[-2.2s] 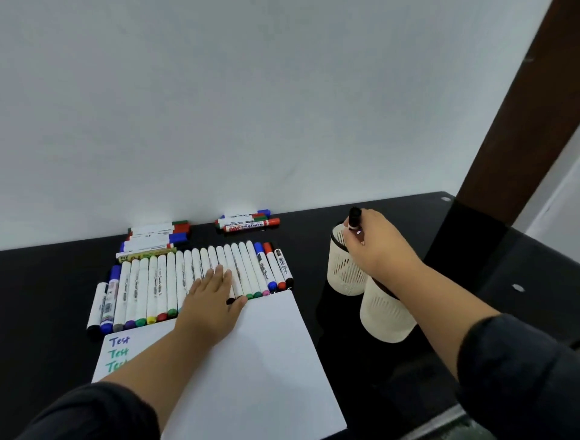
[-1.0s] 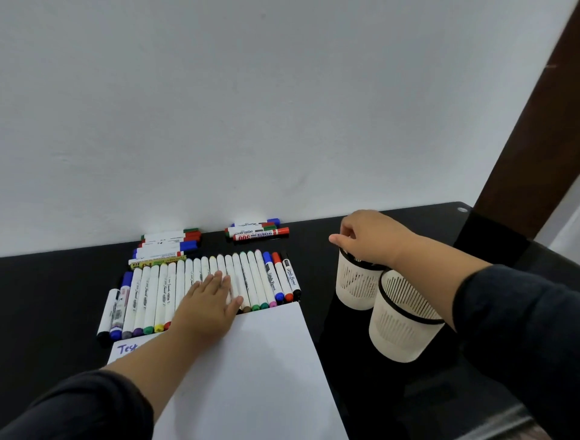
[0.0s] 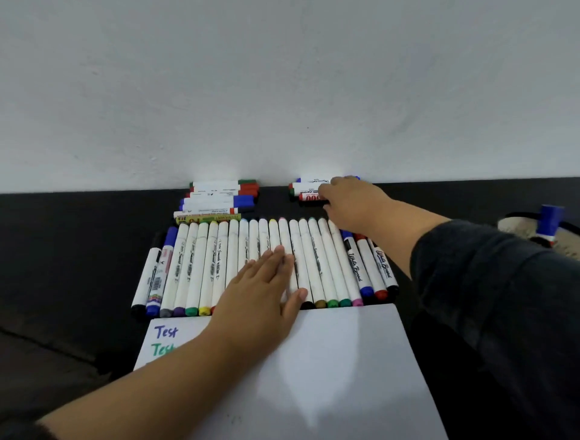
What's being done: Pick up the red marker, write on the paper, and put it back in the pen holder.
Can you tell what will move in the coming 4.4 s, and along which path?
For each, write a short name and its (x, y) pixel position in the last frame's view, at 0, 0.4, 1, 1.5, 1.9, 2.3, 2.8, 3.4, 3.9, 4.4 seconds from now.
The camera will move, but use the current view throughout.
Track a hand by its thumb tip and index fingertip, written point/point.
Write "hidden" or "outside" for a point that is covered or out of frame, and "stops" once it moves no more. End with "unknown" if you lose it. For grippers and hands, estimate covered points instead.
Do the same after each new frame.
red marker labelled 500: (314, 197) (322, 202) (314, 207) (261, 283) (230, 352) (239, 375) (227, 376) (265, 358) (235, 368) (221, 377)
red cap of the 500 marker: hidden hidden hidden (233, 418) outside outside outside outside (49, 435) outside
left hand: (308, 282)/(294, 234) (305, 280)/(295, 236) (310, 283)/(295, 242) (259, 399)/(261, 399) outside outside outside outside/(83, 405) (74, 422)/(84, 373) (72, 432)/(89, 380)
right hand: (325, 200)/(319, 187) (339, 199)/(329, 191) (319, 221)/(315, 206) (227, 281)/(236, 301) (152, 381)/(166, 392) (169, 394)/outside (176, 388)/outside (180, 382)/(169, 410) (158, 389)/(165, 439) (138, 395)/outside

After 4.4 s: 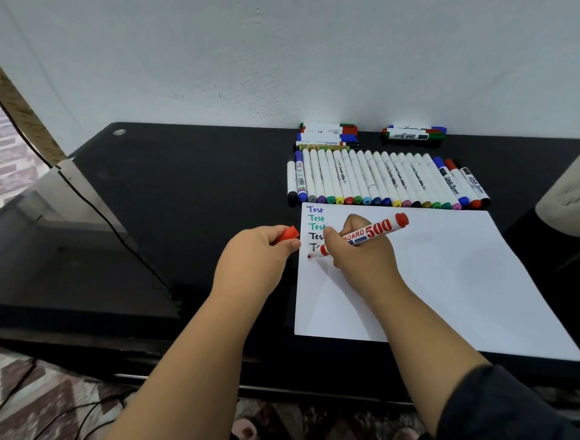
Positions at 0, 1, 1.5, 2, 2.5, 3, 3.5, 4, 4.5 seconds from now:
red marker labelled 500: (362, 236) (374, 235) (379, 234) (398, 226) (379, 229) (383, 227) (386, 227) (411, 205) (572, 154)
red cap of the 500 marker: (289, 234) (289, 235) (290, 236) (297, 245) (319, 250) (323, 241) (329, 243) (372, 219) (556, 152)
left hand: (297, 233)/(289, 217) (297, 234)/(289, 218) (298, 235)/(291, 220) (307, 247)/(301, 228) (333, 254)/(325, 233) (331, 245)/(335, 234) (337, 243)/(338, 233) (380, 218)/(370, 208) outside/(544, 137)
right hand: (328, 223)/(343, 241) (341, 231)/(357, 243) (348, 233)/(365, 243) (359, 223)/(379, 231) (340, 221)/(354, 232) (355, 209)/(367, 221) (357, 217)/(370, 224) (431, 186)/(443, 172) (570, 161)/(566, 140)

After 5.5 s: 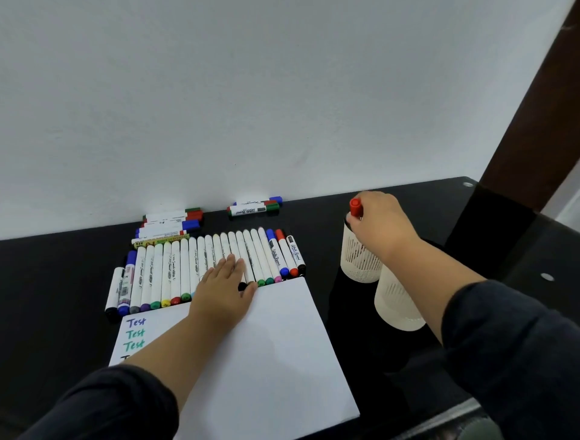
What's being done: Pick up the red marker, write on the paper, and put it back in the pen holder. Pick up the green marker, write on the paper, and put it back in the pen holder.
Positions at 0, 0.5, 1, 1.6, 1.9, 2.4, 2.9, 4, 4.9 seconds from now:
red cap of the 500 marker: (355, 207) (351, 214) (355, 217) (360, 221) stops
green and white marker: (253, 210) (253, 210) (253, 210) (253, 210) (241, 215) (238, 213) (216, 236) (158, 348) (142, 361)
green marker cap: (273, 208) (273, 208) (273, 208) hidden hidden hidden (228, 269) (168, 370) (155, 375)
left hand: (253, 276)/(239, 250) (253, 274)/(239, 246) (226, 263)/(220, 240) (223, 264)/(223, 234) (222, 263)/(224, 233) (231, 261)/(224, 239) (228, 268)/(228, 262) (140, 395)/(140, 410) (121, 405)/outside
right hand: (348, 211)/(355, 206) (341, 211)/(350, 205) (283, 207)/(282, 198) (254, 215)/(244, 204) (253, 214)/(246, 205) (248, 213)/(239, 203) (207, 229)/(209, 233) (150, 336)/(144, 359) (142, 349)/(131, 369)

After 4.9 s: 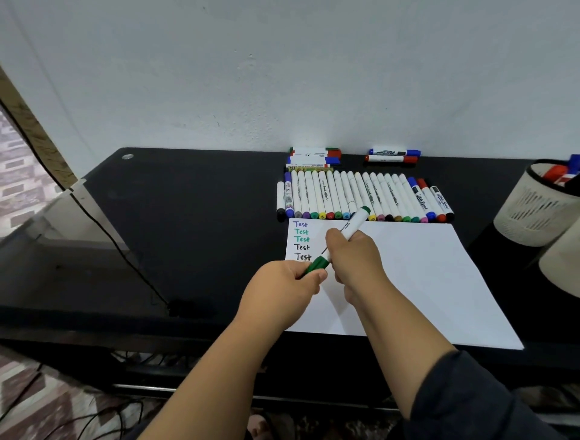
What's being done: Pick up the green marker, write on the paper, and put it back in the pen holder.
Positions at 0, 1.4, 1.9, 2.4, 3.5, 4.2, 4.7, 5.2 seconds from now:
green and white marker: (339, 239) (331, 258) (331, 260) (338, 258) (359, 242) (340, 244) (348, 224) (507, 177)
green marker cap: (316, 266) (269, 249) (270, 250) (271, 250) (289, 260) (298, 256) (312, 244) (495, 175)
left hand: (324, 265)/(322, 287) (277, 247)/(278, 243) (279, 247)/(279, 244) (278, 248)/(278, 242) (301, 263)/(301, 250) (309, 264)/(311, 252) (317, 244)/(319, 232) (468, 178)/(472, 181)
right hand: (331, 234)/(329, 244) (306, 245)/(321, 262) (312, 252)/(329, 264) (319, 251)/(336, 263) (335, 234)/(357, 245) (321, 234)/(335, 245) (349, 206)/(348, 219) (463, 198)/(456, 183)

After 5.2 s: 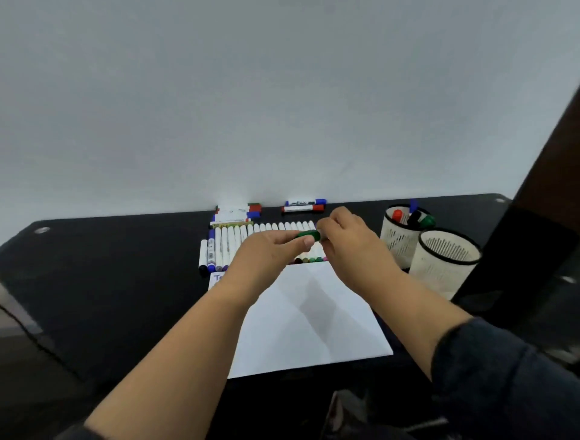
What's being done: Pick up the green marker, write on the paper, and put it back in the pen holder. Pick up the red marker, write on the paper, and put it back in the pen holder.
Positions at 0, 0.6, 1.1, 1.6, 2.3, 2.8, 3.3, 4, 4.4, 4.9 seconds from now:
green and white marker: (318, 235) (399, 201) (395, 203) hidden hidden hidden hidden (395, 218) stops
green marker cap: (309, 235) (398, 196) (395, 202) hidden hidden hidden hidden (396, 217) stops
red and white marker: (302, 209) (302, 209) (302, 209) (302, 209) (302, 209) (292, 209) (296, 208) (290, 221) (257, 252) (257, 292)
red marker cap: (318, 208) (318, 208) (318, 208) (318, 208) (318, 208) hidden hidden (291, 252) (251, 281) (243, 318)
left hand: (313, 233)/(315, 235) (317, 236)/(303, 222) (303, 239)/(290, 224) (303, 237)/(290, 224) (292, 236)/(281, 218) (291, 236)/(283, 216) (290, 238)/(281, 220) (285, 249)/(292, 251) (251, 278)/(255, 285) (244, 316)/(247, 310)
right hand: (327, 243)/(321, 233) (393, 204)/(394, 195) (384, 204)/(390, 198) (383, 200)/(386, 205) (312, 204)/(313, 202) (296, 208)/(295, 201) (304, 208)/(300, 201) (283, 212)/(286, 218) (251, 242)/(251, 255) (250, 273)/(247, 291)

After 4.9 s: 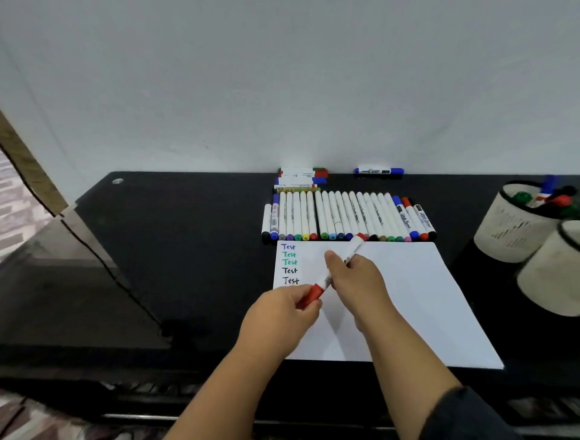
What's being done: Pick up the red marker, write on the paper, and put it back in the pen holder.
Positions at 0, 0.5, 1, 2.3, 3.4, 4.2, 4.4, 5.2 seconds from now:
red and white marker: (334, 270) (335, 261) (325, 263) (314, 261) (334, 286) (326, 292) (328, 293) (335, 292)
red marker cap: (313, 295) (314, 289) (307, 290) (294, 285) (270, 268) stops
left hand: (321, 296)/(322, 289) (320, 291)/(322, 302) (308, 292)/(311, 310) (296, 288)/(298, 304) (266, 270)/(263, 259) (269, 273)/(266, 262) stops
right hand: (329, 249)/(326, 270) (324, 250)/(327, 269) (310, 256)/(310, 271) (298, 256)/(295, 265) (303, 278)/(318, 294) (296, 287)/(312, 300) (300, 287)/(316, 301) (309, 289)/(322, 300)

